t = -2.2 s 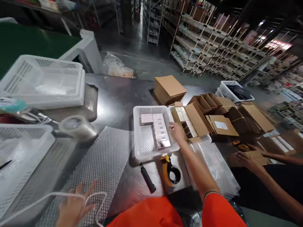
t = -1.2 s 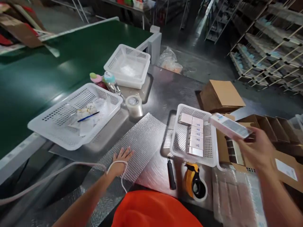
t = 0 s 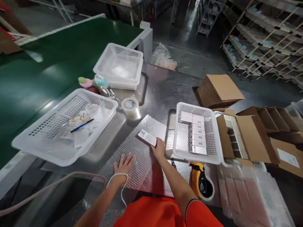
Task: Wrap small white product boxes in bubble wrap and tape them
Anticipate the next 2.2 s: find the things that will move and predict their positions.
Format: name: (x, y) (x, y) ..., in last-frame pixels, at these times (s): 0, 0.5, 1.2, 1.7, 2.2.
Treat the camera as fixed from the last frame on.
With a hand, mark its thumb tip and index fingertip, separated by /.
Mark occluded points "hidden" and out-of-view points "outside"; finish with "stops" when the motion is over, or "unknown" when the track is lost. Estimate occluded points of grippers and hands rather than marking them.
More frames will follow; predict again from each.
small white product box: (187, 117) (186, 118) (141, 142) stops
left hand: (125, 179)/(135, 158) (131, 162)/(134, 154) (136, 150)/(135, 149) (139, 150)/(138, 148) (139, 147)/(139, 144)
right hand: (150, 147)/(154, 139) (186, 123)/(185, 118) (144, 145)/(145, 142) stops

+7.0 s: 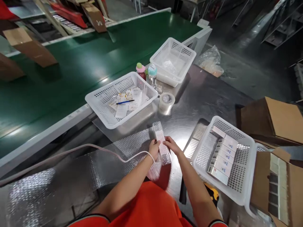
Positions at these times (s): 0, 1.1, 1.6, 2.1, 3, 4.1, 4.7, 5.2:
long white product box: (161, 141) (149, 149) (165, 139) (151, 146) (152, 149) (152, 149) (151, 147) (150, 145)
bubble wrap sheet: (159, 145) (147, 151) (163, 142) (149, 148) (149, 151) (149, 151) (149, 150) (148, 148)
black utility knife: (183, 191) (183, 191) (183, 191) (183, 191) (181, 182) hidden (192, 186) (192, 186)
left hand: (161, 139)/(158, 141) (147, 147)/(144, 148) (161, 144)/(158, 147) (138, 152)/(138, 151) (132, 153)/(136, 146) (127, 151)/(130, 142) (140, 160)/(140, 156) (144, 145)/(143, 148)
right hand: (162, 142)/(164, 140) (149, 147)/(155, 140) (166, 142)/(171, 138) (146, 154)/(148, 145) (184, 186)/(188, 185) (168, 212)/(166, 201) (150, 158)/(151, 150) (150, 158)/(151, 149)

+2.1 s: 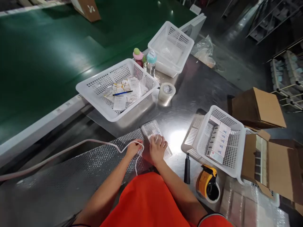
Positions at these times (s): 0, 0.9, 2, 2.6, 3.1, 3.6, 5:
long white product box: (156, 137) (156, 139) (156, 139) (155, 137) (154, 136) (155, 137) (150, 148)
bubble wrap sheet: (153, 139) (153, 141) (153, 141) (153, 141) (152, 138) (155, 139) (149, 149)
black utility knife: (187, 169) (188, 166) hidden (195, 169) stops
yellow tape dispenser: (208, 183) (208, 183) (208, 183) (208, 183) (208, 183) (208, 183) (163, 160)
left hand: (143, 143)/(143, 143) (137, 144)/(141, 138) (131, 144)/(133, 134) (146, 150)/(145, 147) (148, 137)/(148, 139) (158, 143)/(162, 139) (154, 149)/(156, 145)
right hand: (152, 144)/(153, 135) (188, 169)/(192, 167) (177, 191)/(174, 183) (157, 147)/(157, 140) (156, 147)/(156, 139) unknown

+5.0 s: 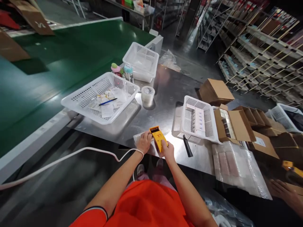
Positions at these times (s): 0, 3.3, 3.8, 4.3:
yellow tape dispenser: (159, 139) hidden (204, 149) (204, 149)
bubble wrap sheet: hidden hidden (70, 184) (99, 133)

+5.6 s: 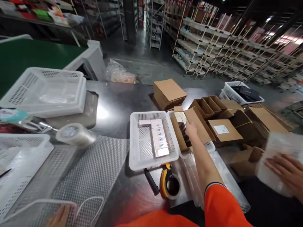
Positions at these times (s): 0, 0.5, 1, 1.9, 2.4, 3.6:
long white product box: hidden (181, 121) (145, 123) (96, 159) (98, 161) (98, 156)
small white product box: (144, 122) (144, 122) (144, 122) (144, 122) (144, 122) (94, 165)
right hand: (187, 128)/(186, 124) (177, 120)/(176, 123) (155, 127)/(155, 118) (108, 163)/(107, 160) (115, 151)/(115, 145) (91, 169)/(91, 160)

